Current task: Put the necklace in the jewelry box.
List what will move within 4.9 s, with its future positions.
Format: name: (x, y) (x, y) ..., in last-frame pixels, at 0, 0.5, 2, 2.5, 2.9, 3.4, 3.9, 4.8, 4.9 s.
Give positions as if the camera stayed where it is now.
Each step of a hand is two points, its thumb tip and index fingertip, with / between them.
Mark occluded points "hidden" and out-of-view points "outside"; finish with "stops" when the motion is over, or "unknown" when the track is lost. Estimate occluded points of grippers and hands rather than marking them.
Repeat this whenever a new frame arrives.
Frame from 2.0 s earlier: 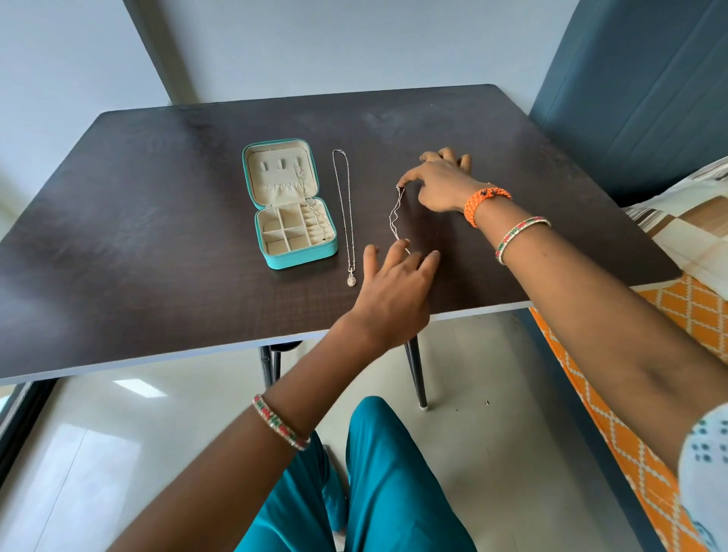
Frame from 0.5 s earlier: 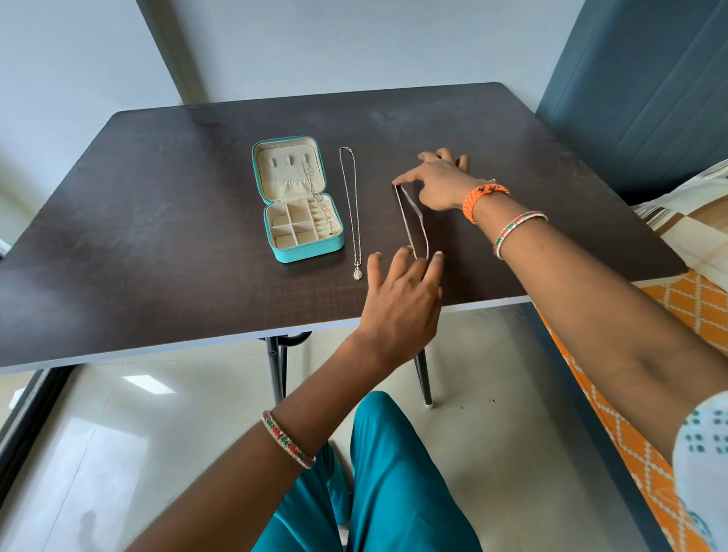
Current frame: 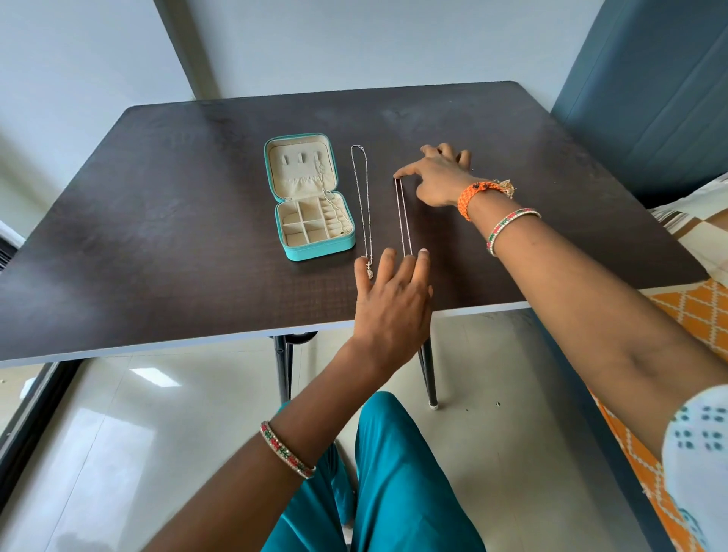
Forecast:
turquoise jewelry box: (308, 200) (308, 200) (230, 253) (227, 238) (233, 241) (224, 233) stops
plain silver chain: (404, 217) (388, 230) stops
silver necklace with small heart pendant: (318, 171) (318, 171) (241, 195) (203, 166) (167, 143) (214, 171) (281, 195) (309, 222) (306, 219)
left hand: (422, 288)/(416, 251) (353, 243)/(347, 220) (205, 291)/(224, 310) (212, 278)/(215, 308) (213, 270)/(218, 294) (253, 216)/(268, 199) (282, 278)/(304, 275) (283, 298)/(291, 275) (279, 302)/(287, 281)
right hand: (434, 182)/(395, 173) (389, 175)/(365, 169) (258, 166)/(250, 174) (206, 111)/(193, 119) (175, 72)/(161, 72) (176, 64)/(147, 46) (307, 103)/(293, 90) (333, 166)/(335, 158) (332, 168)/(333, 162)

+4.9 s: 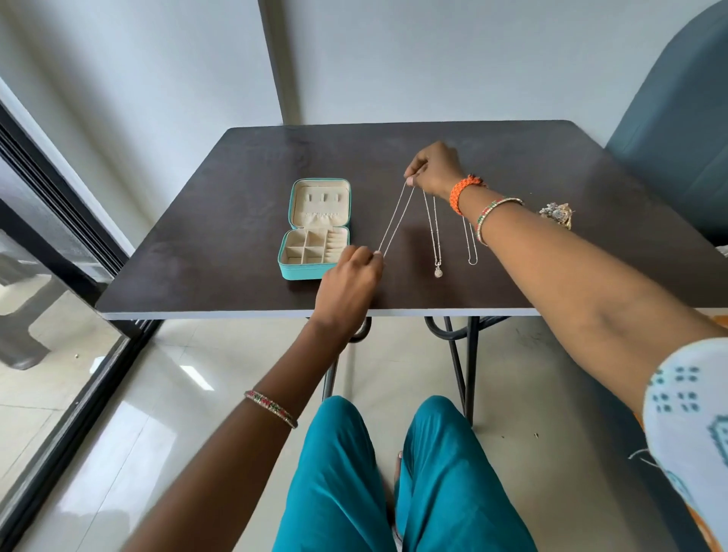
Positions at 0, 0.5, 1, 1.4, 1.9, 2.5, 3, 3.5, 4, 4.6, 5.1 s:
turquoise jewelry box: (316, 230) (316, 230) (316, 230) (316, 230) (324, 218) (318, 215) stops
plain silver chain: (470, 237) (470, 237) (470, 237) (470, 237) (470, 237) (470, 237) (472, 221) (476, 223) (510, 256) (475, 274) (431, 320)
left hand: (360, 290)/(371, 271) (378, 287)/(385, 278) (389, 276)/(392, 257) (297, 249)/(294, 224) (299, 246)/(285, 230) (385, 249)/(400, 236) (371, 236)/(384, 223) (373, 238)/(386, 228) (473, 212)/(479, 215) (363, 222)/(365, 239) (403, 243)/(427, 250)
right hand: (409, 183)/(409, 179) (394, 197)/(394, 193) (398, 189)/(395, 189) (346, 218)/(338, 217) (324, 249)/(318, 237) (494, 226)/(480, 220) (467, 190)/(461, 193) (475, 195)/(467, 199) (478, 186)/(477, 195) (508, 210)/(505, 216) (409, 269)/(393, 265)

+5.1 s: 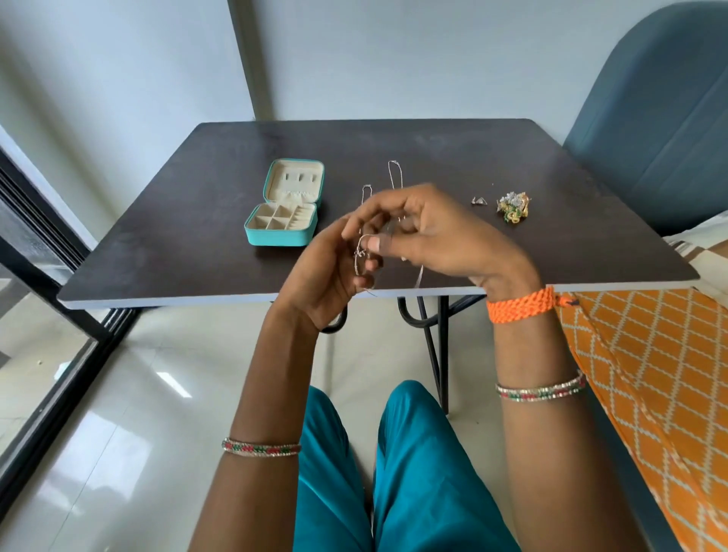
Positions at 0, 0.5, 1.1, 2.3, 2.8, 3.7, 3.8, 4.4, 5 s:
plain silver chain: (366, 259) (387, 231) (383, 260) (371, 226) (369, 215) (372, 237) (373, 239) (378, 225) (362, 238)
left hand: (364, 220)/(385, 224) (350, 226)/(347, 206) (354, 218)/(364, 194) (365, 217)/(356, 173) (386, 226)/(376, 180) (369, 208)/(344, 181) (371, 209)/(350, 186) (359, 224)/(341, 209) (352, 212)/(329, 201)
right hand: (367, 241)/(351, 237) (409, 191)/(411, 198) (369, 241)/(367, 250) (379, 221)/(367, 210) (387, 206)/(384, 199) (383, 212)/(370, 229) (381, 217)/(373, 227) (382, 218)/(376, 224) (360, 237)/(362, 226)

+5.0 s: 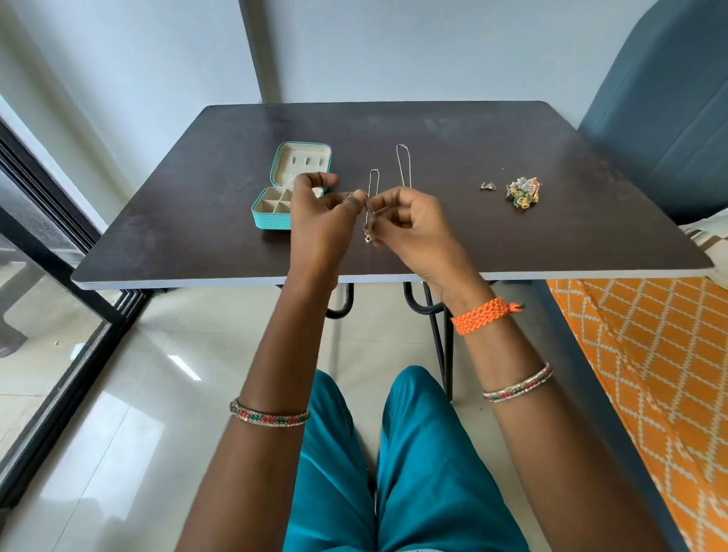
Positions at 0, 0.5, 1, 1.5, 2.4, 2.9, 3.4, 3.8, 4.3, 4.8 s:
plain silver chain: (369, 221) (360, 201) (361, 188) (324, 161) (314, 171) (309, 153) (306, 155) stops
left hand: (359, 194)/(335, 183) (360, 187)/(338, 166) (359, 194)/(337, 183) (317, 172)/(307, 161) (265, 147)/(274, 170) (260, 151)/(272, 163) stops
right hand: (366, 220)/(369, 209) (359, 189)/(360, 181) (369, 170)/(367, 178) (321, 146)/(313, 152) (311, 159)/(312, 157) (305, 139)/(305, 138) (305, 142)/(308, 140) (306, 132)/(315, 128) (328, 183)/(307, 166) (312, 171)/(310, 165)

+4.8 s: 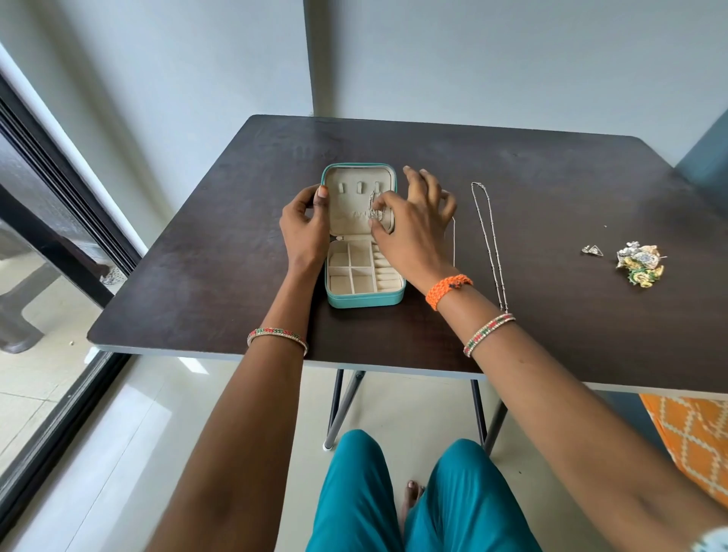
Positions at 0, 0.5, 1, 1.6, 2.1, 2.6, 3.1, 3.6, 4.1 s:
right hand: (382, 219)/(380, 210) (383, 217)/(388, 210) (400, 217)/(376, 205) (403, 223)/(380, 213) (400, 223)/(378, 206) (404, 229)/(384, 223) (387, 219)/(376, 213) (391, 212)/(380, 211) (397, 231)/(377, 208)

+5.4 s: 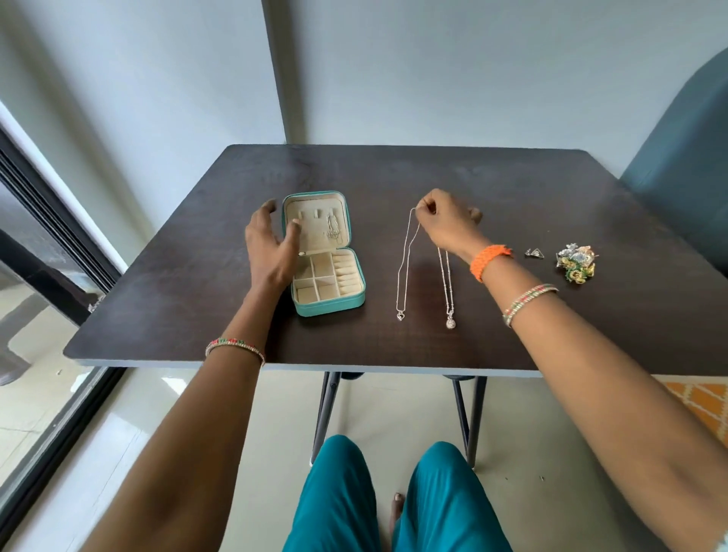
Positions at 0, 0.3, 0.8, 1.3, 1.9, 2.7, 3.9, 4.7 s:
silver necklace with small heart pendant: (406, 264) (416, 269) (433, 313) (432, 326) (417, 458) (422, 411) (383, 463) (419, 459)
left hand: (294, 221)/(279, 206) (342, 194)/(355, 198) (370, 284)/(375, 312) (309, 282)/(331, 293) (372, 302)/(379, 330) (301, 281)/(310, 280) (352, 301)/(359, 291) (402, 320)/(389, 291)
right hand: (423, 207)/(419, 216) (412, 193)/(412, 196) (475, 156)/(476, 163) (493, 217)/(493, 225) (403, 269)/(403, 264) (434, 280)/(451, 276) (372, 365)/(354, 356) (405, 286)/(394, 290)

